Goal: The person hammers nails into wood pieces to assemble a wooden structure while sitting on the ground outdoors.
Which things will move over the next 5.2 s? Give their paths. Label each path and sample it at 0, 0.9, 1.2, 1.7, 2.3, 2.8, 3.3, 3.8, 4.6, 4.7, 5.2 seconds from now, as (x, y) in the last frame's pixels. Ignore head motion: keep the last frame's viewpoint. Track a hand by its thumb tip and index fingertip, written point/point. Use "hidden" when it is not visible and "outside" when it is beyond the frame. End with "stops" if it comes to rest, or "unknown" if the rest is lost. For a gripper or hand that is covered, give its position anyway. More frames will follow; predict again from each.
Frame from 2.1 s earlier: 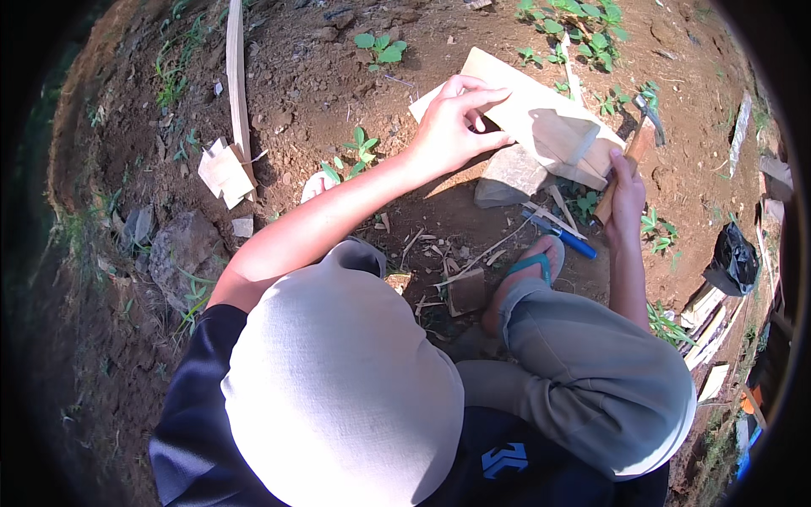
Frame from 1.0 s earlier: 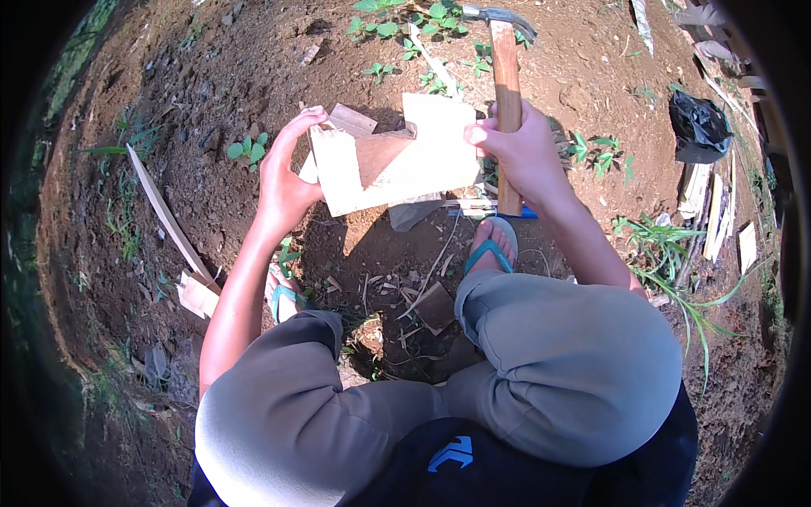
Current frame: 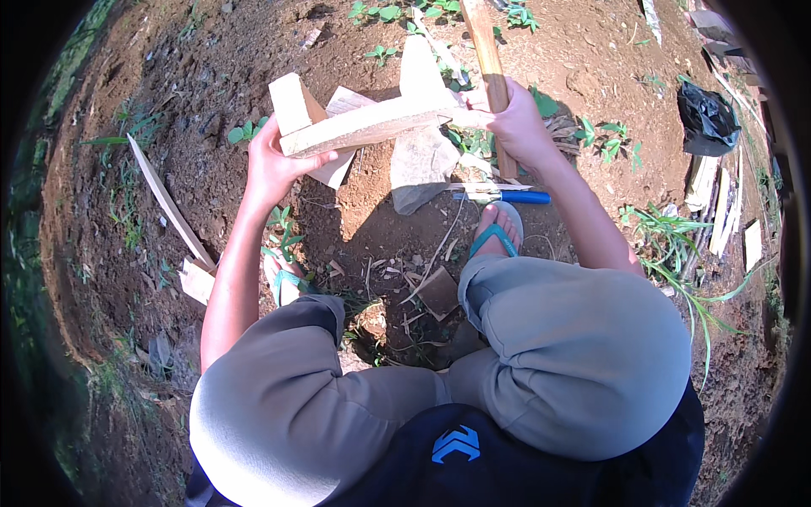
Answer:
claw hammer with wooden handle: (489, 66) (493, 104) (503, 99) (482, 112) (477, 127) (501, 124) (539, 91) (497, 120) (489, 120) (533, 82) (497, 113)
wooden board assembly with nailed blocks: (367, 117) (395, 168) (394, 164) (389, 168) (386, 155) (382, 158) (387, 156) stops
left hand: (333, 156)/(312, 118) (334, 165)/(322, 166) (346, 166)/(335, 156) (346, 168)/(336, 146) (328, 151)/(319, 131) (376, 128)/(367, 88) (393, 150)/(364, 86) (386, 153)/(357, 90) (381, 169)/(332, 100) (383, 176)/(334, 100) (370, 162)/(323, 103)
right hand: (468, 117)/(477, 89) (469, 123)/(478, 122) (526, 152)/(530, 138) (513, 163)/(518, 151) (500, 172)/(506, 159) (526, 180)/(531, 160) (532, 164)/(542, 145) (531, 173)/(538, 159) (536, 172)/(538, 164) (573, 148)/(571, 144) (530, 173)/(537, 170)

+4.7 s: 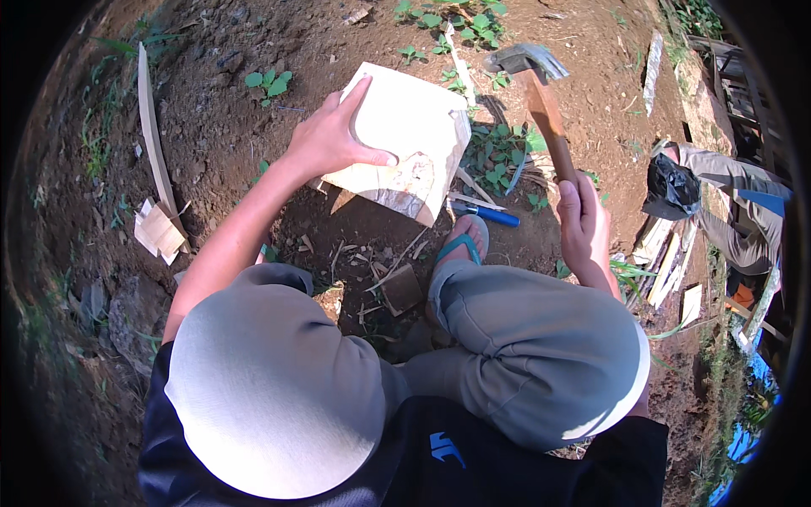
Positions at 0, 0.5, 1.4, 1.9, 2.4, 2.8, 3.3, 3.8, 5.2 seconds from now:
claw hammer with wooden handle: (549, 120) (505, 136) (504, 138) (495, 137) (514, 124) (519, 112) (508, 125) (455, 95) (457, 89)
wooden board assembly with nailed blocks: (398, 143) (396, 141) (395, 137) (388, 140) (397, 136) (393, 140) (398, 136) (388, 137) (381, 155)
left hand: (387, 162)/(361, 78) (380, 146)/(349, 77) (387, 174)/(386, 91) (375, 184)/(375, 90) (385, 177)/(383, 93) (385, 142)/(375, 91) (374, 128)/(365, 86) (349, 181)/(342, 119) (341, 183)/(334, 202)
right hand: (567, 181)/(563, 178) (520, 194)/(524, 193) (532, 192)/(530, 185) (523, 186)/(526, 177) (530, 191)/(533, 181) (546, 178)/(547, 170) (527, 184)/(526, 184) (436, 151)/(445, 143) (450, 132)/(449, 139)

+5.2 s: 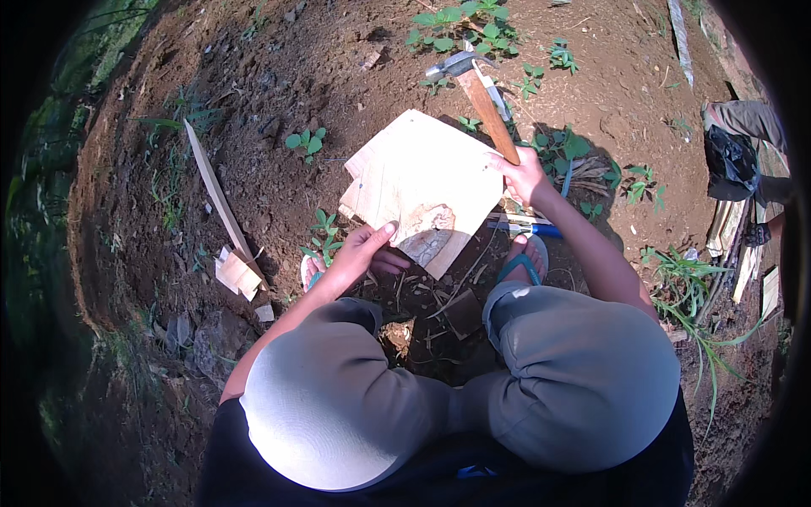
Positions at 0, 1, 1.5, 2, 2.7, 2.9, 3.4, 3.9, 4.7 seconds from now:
claw hammer with wooden handle: (485, 112) (528, 133) (482, 60) (411, 83) (423, 137) (432, 120) (452, 107) (418, 134) (442, 88)
wooden board assembly with nailed blocks: (424, 190) (447, 177) (433, 164) (422, 164) (421, 159) (422, 160) (423, 151) (418, 148) (421, 143)
left hand: (390, 222)/(389, 238) (463, 141)/(437, 125) (392, 124)/(377, 136) (373, 149)/(377, 157) (375, 146)/(377, 149) (392, 150)/(381, 151) (394, 155)/(378, 156) (408, 164)/(389, 150) (413, 157)/(393, 141)
right hand: (487, 156)/(491, 163) (503, 193)/(516, 178) (493, 125)/(508, 133) (451, 105)/(461, 98) (477, 173)/(476, 153) (470, 158)/(476, 145) (487, 154)/(492, 149) (464, 168)/(476, 159) (473, 158)/(481, 145)

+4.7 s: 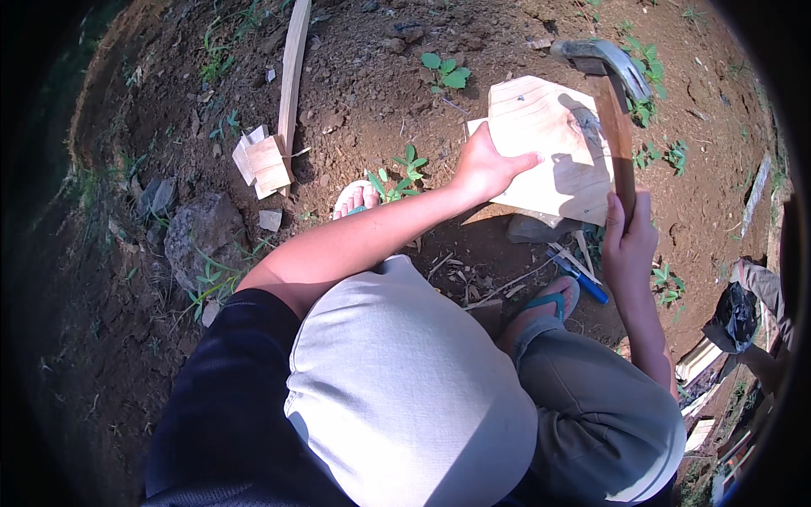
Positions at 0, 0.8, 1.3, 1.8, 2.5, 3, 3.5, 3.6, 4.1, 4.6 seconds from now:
claw hammer with wooden handle: (615, 127) (578, 135) (580, 126) (583, 112) (566, 122) (590, 109) (596, 104) (557, 124) (543, 120) (545, 123)
wooden board assembly with nailed blocks: (551, 150) (545, 148) (546, 148) (543, 142) stops
left hand: (539, 158)/(522, 128) (536, 156)/(510, 125) (533, 155)/(510, 127) (529, 150)/(507, 127) (530, 149)/(507, 126) (530, 149)/(503, 125) (532, 150)/(504, 125) (530, 148)/(503, 125) (528, 154)/(505, 133) (526, 151)/(501, 132)
right hand: (604, 201)/(612, 195) (603, 196)/(612, 191) (597, 192)/(606, 187) (602, 178)/(611, 177) (583, 182)/(594, 178) (583, 175)/(595, 175) (588, 172)/(599, 169) (590, 165)/(601, 161) (579, 163)/(592, 152) (582, 155)/(595, 152)

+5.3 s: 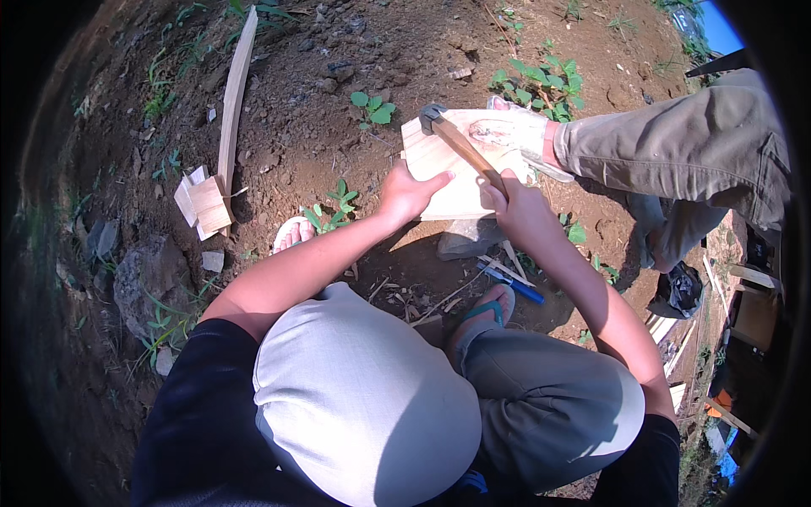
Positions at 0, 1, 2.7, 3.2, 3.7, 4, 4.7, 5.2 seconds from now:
claw hammer with wooden handle: (468, 152) (478, 181) (525, 100) (503, 48) (492, 25) (470, 31) (449, 17) (429, 4)
left hand: (443, 176)/(422, 164) (440, 175)/(419, 162) (435, 177)/(418, 165) (450, 184)/(432, 165) (430, 186)/(414, 166) (434, 187)/(420, 170) (436, 187)/(413, 172) (441, 185)/(415, 169)
right hand: (491, 183)/(504, 182) (508, 224)/(517, 215) (566, 151)/(559, 162) (508, 69)/(502, 58) (484, 44)/(491, 45) (473, 57)/(478, 54) (465, 38)/(466, 29) (447, 33)/(448, 18)

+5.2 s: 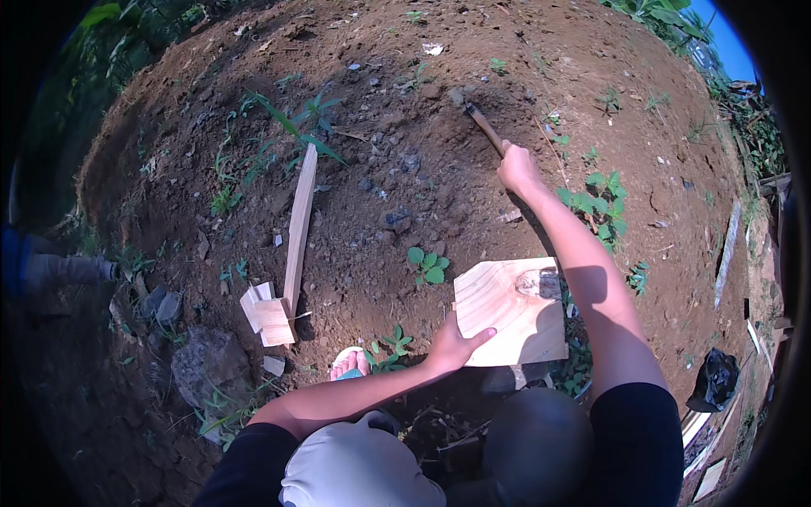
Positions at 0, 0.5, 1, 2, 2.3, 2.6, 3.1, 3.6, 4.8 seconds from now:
claw hammer with wooden handle: (488, 131) (416, 127) (552, 158) (543, 170) (546, 138) (548, 139) (551, 141) (542, 145) (621, 273)
right hand: (506, 163)/(506, 145) (449, 137)/(431, 120) (552, 180)/(557, 170) (556, 172)/(556, 172) (560, 152)/(566, 156) (565, 173)/(566, 169) (566, 141)/(571, 139) (564, 146)/(571, 150) (635, 328)/(646, 301)

